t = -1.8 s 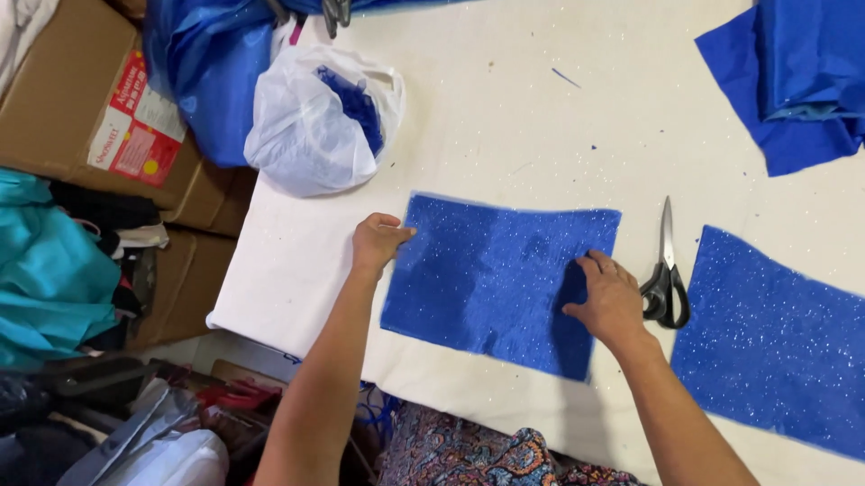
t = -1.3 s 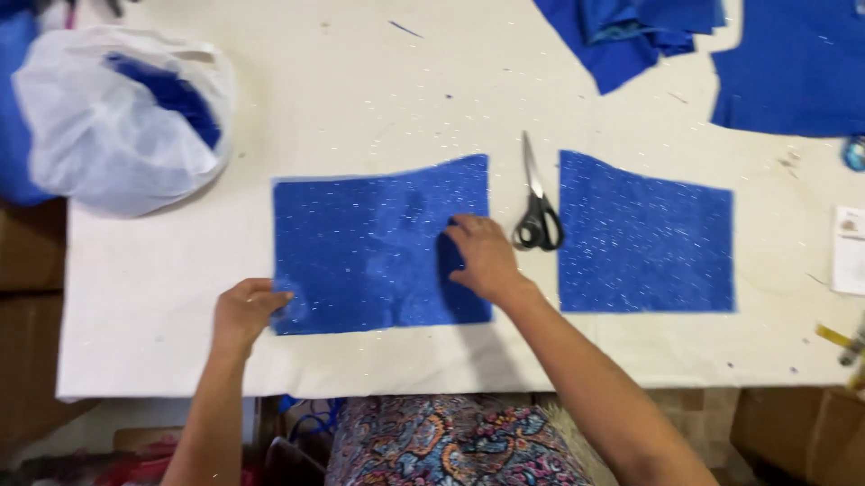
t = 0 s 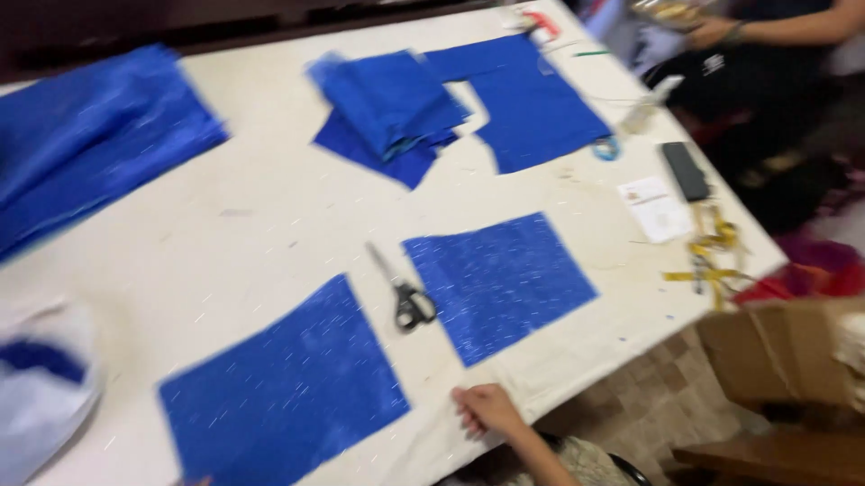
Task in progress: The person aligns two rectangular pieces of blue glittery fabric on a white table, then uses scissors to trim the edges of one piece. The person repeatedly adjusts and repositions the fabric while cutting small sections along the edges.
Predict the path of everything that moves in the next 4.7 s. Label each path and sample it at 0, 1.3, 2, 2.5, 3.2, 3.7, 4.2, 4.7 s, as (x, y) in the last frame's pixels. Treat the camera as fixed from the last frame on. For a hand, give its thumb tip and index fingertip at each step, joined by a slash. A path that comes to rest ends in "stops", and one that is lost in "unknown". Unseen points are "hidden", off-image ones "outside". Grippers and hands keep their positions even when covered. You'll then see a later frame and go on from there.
left hand: (207, 474)/outside outside outside outside outside outside outside outside
right hand: (454, 390)/(461, 410) (373, 442)/(360, 444) (393, 416)/(392, 413) (392, 394)/(399, 407) (395, 396)/(401, 406) (389, 393)/(398, 407) (388, 377)/(399, 388) (396, 381)/(405, 386)

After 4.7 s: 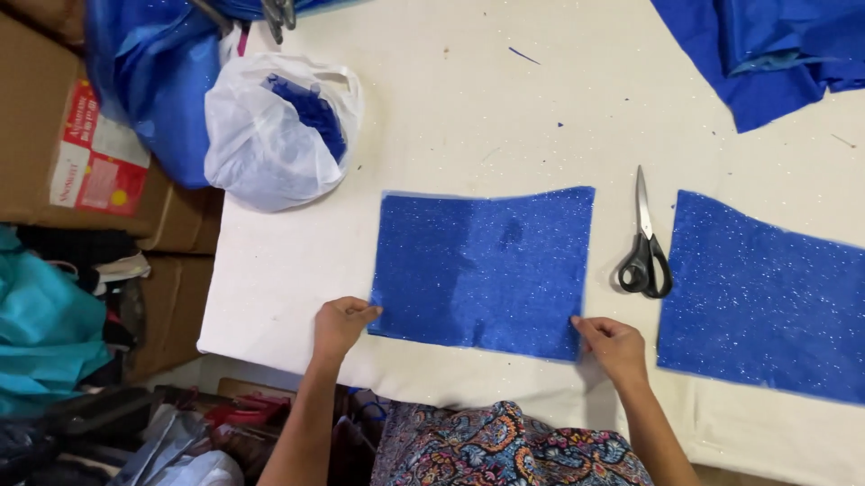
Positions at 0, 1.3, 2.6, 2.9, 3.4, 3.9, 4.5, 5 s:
left hand: (380, 313)/(371, 310) (367, 320)/(360, 310) (377, 328)/(382, 325) (378, 329)/(385, 330) (379, 336)/(382, 317) (389, 353)/(383, 320) (408, 337)/(399, 312) (447, 296)/(454, 242)
right hand: (577, 321)/(579, 329) (570, 329)/(577, 334) (566, 330)/(574, 335) (566, 330)/(573, 335) (568, 326)/(572, 334) (569, 323)/(572, 331) (555, 323)/(564, 313) (511, 295)/(513, 240)

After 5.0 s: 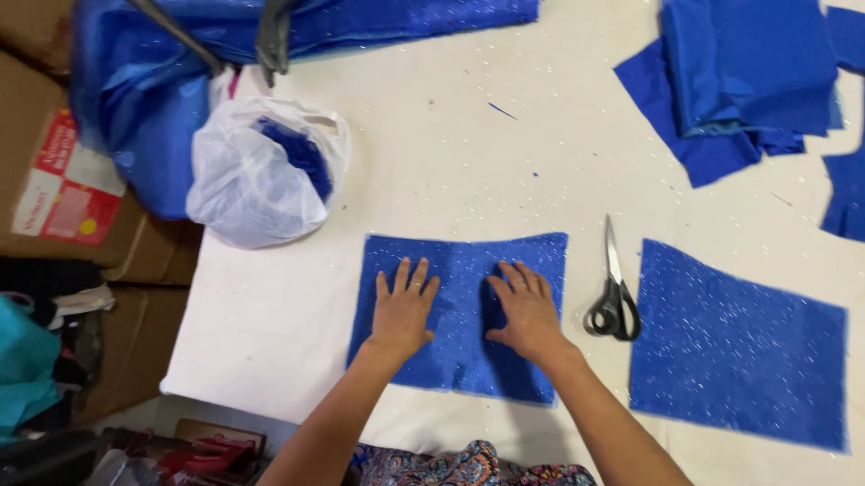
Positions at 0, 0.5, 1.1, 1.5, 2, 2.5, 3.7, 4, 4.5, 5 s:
black-handled scissors: (615, 282) (615, 282) (612, 280) (613, 277) (515, 331) (515, 336) (514, 337) (518, 333) (498, 312) (499, 317)
left hand: (427, 338)/(435, 284) (422, 337)/(418, 274) (451, 266)/(451, 240) (462, 263)/(461, 243) (462, 263)/(463, 243) (463, 263)/(465, 247) (471, 258)/(474, 249) (471, 253)/(473, 253) (472, 252)/(474, 252) (475, 257)/(480, 259)
right hand: (489, 338)/(491, 283) (503, 335)/(506, 275) (601, 315)/(620, 300) (605, 314)/(617, 308) (513, 375)/(522, 376) (511, 376)/(520, 378) (513, 374)/(513, 375) (513, 370)/(511, 372) (492, 352)/(512, 347) (496, 358)/(514, 350)

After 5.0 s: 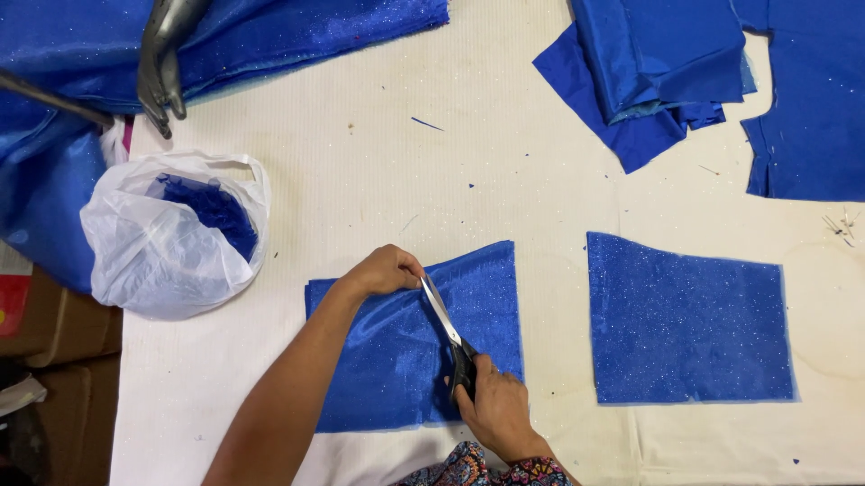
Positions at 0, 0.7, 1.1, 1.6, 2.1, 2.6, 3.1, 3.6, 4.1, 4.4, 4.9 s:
black-handled scissors: (454, 340) (458, 347) (458, 349) (461, 351) (461, 348) (500, 334) (502, 336) (501, 336) (515, 343) (522, 355) (531, 372)
left hand: (419, 283)/(425, 283) (426, 290)/(432, 290) (425, 293)/(430, 292) (425, 292)/(430, 292) (427, 291)/(431, 291) (425, 291)/(425, 284) (377, 295)/(368, 278) (342, 298)/(332, 287) (303, 282)/(306, 281) (299, 290)/(304, 288) (308, 301)/(301, 291)
right hand: (458, 382)/(476, 369) (461, 390)/(477, 374) (461, 392)/(477, 377) (462, 392)/(478, 378) (465, 391)/(480, 376) (495, 375)/(508, 362) (501, 376)/(515, 368) (500, 376)/(514, 369) (512, 383)/(526, 375) (521, 398)/(534, 389) (531, 413)/(542, 406)

